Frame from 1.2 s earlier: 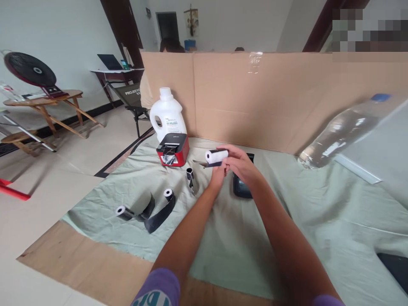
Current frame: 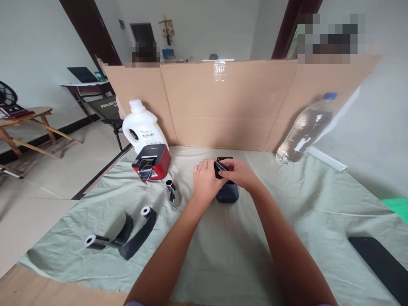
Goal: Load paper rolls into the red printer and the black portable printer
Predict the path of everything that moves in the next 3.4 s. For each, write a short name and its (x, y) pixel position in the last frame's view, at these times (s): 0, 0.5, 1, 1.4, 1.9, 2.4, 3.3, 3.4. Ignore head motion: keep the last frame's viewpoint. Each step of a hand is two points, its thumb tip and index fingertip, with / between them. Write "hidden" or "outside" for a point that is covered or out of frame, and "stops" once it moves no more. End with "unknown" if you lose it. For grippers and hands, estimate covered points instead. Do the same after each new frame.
paper roll with black tail: (221, 168) (226, 176) (223, 183) (225, 185) hidden hidden hidden hidden
left hand: (222, 173)/(217, 162) (229, 193)/(222, 181) (225, 193)/(219, 187) (224, 194)/(221, 190) (224, 193)/(221, 191) (217, 189)/(217, 182) (217, 184)/(214, 176) (215, 183)/(213, 176)
right hand: (220, 173)/(217, 170) (232, 173)/(224, 173) (228, 174)/(225, 171) (227, 164)/(225, 162) (226, 179)/(228, 172) (226, 180)/(228, 173) (225, 174)/(226, 170) (228, 174)/(225, 171)

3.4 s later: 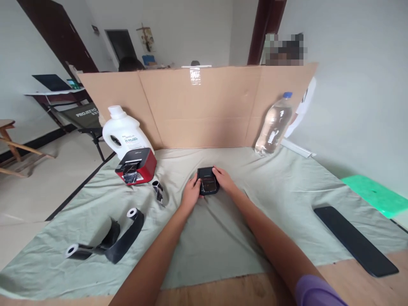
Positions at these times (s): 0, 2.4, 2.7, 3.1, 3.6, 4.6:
black portable printer: (208, 181) (277, 162) stops
red printer with black lid: (137, 167) (137, 167) (137, 167) (137, 166) (140, 158) (209, 177)
left hand: (201, 178)/(198, 173) (269, 171)/(271, 161) (226, 177)/(232, 169) (118, 159)/(119, 162) (124, 154)/(127, 148) (197, 179)/(195, 167)
right hand: (212, 169)/(210, 167) (272, 164)/(289, 158) (278, 155)/(304, 141) (155, 167)/(155, 159) (135, 173)/(147, 144) (213, 184)/(220, 166)

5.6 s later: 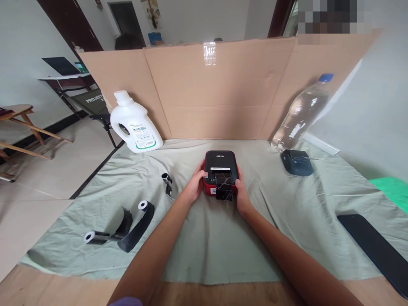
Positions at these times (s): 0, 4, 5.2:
red printer with black lid: (221, 173) (214, 168) (220, 168)
thin black paper roll: (166, 179) (166, 179) (171, 161)
paper roll with short black tail: hidden (136, 167) (145, 183)
left hand: (208, 174)/(209, 158) (189, 166)/(202, 165) (197, 168)/(203, 165)
right hand: (236, 178)/(235, 164) (131, 167)/(136, 162) (167, 162)/(170, 159)

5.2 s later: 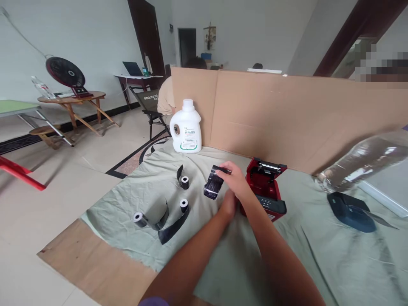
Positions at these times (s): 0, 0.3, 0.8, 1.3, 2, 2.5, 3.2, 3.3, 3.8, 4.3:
red printer with black lid: (265, 191) (263, 194) (266, 195) (268, 195) (269, 198) (265, 195) (266, 195) (266, 196) (267, 197) (222, 163)
thin black paper roll: (220, 171) (264, 183) (264, 185) (269, 189) hidden hidden hidden hidden hidden hidden
left hand: (241, 184)/(244, 183) (235, 183)/(244, 185) (247, 192)/(249, 184) (262, 201)/(269, 200) (269, 200)/(271, 202) (248, 188)/(246, 177) (250, 191)/(249, 179) (251, 191)/(250, 179) (250, 189)/(248, 184) (207, 163)/(210, 165)
right hand: (216, 170)/(218, 168) (261, 182)/(259, 179) (265, 187)/(258, 184) (267, 188)/(259, 185) (286, 189)/(282, 187) (284, 196)/(279, 184) (281, 198)/(279, 182) (282, 197)/(278, 184) (286, 205)/(277, 195) (225, 180)/(232, 161)

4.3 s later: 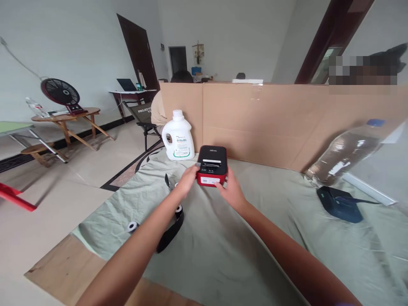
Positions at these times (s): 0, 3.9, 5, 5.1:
black portable printer: (339, 204) (252, 202) stops
red printer with black lid: (212, 166) (182, 165) stops
left hand: (198, 168)/(202, 169) (236, 212)/(238, 215) (239, 205)/(238, 204) (243, 206)/(237, 204)
right hand: (216, 182)/(222, 164) (242, 212)/(265, 199) (249, 217)/(258, 196) (257, 213)/(259, 197)

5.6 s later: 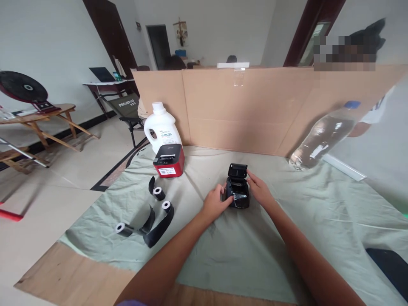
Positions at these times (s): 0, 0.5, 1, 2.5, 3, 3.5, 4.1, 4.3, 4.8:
paper roll with black tail: (238, 184) (238, 184) (234, 163) (172, 183) stops
paper roll with black tail: (123, 229) (123, 229) (123, 229) (197, 188) (242, 181) (237, 183) (237, 188) (237, 190) hidden
right hand: (248, 179)/(244, 170) (241, 187)/(238, 184) (233, 167)/(235, 162) (196, 194)/(200, 188) (245, 184)/(241, 178) (242, 184)/(237, 179) (245, 174)/(248, 173) (244, 178)/(250, 177) (245, 188)/(246, 186)

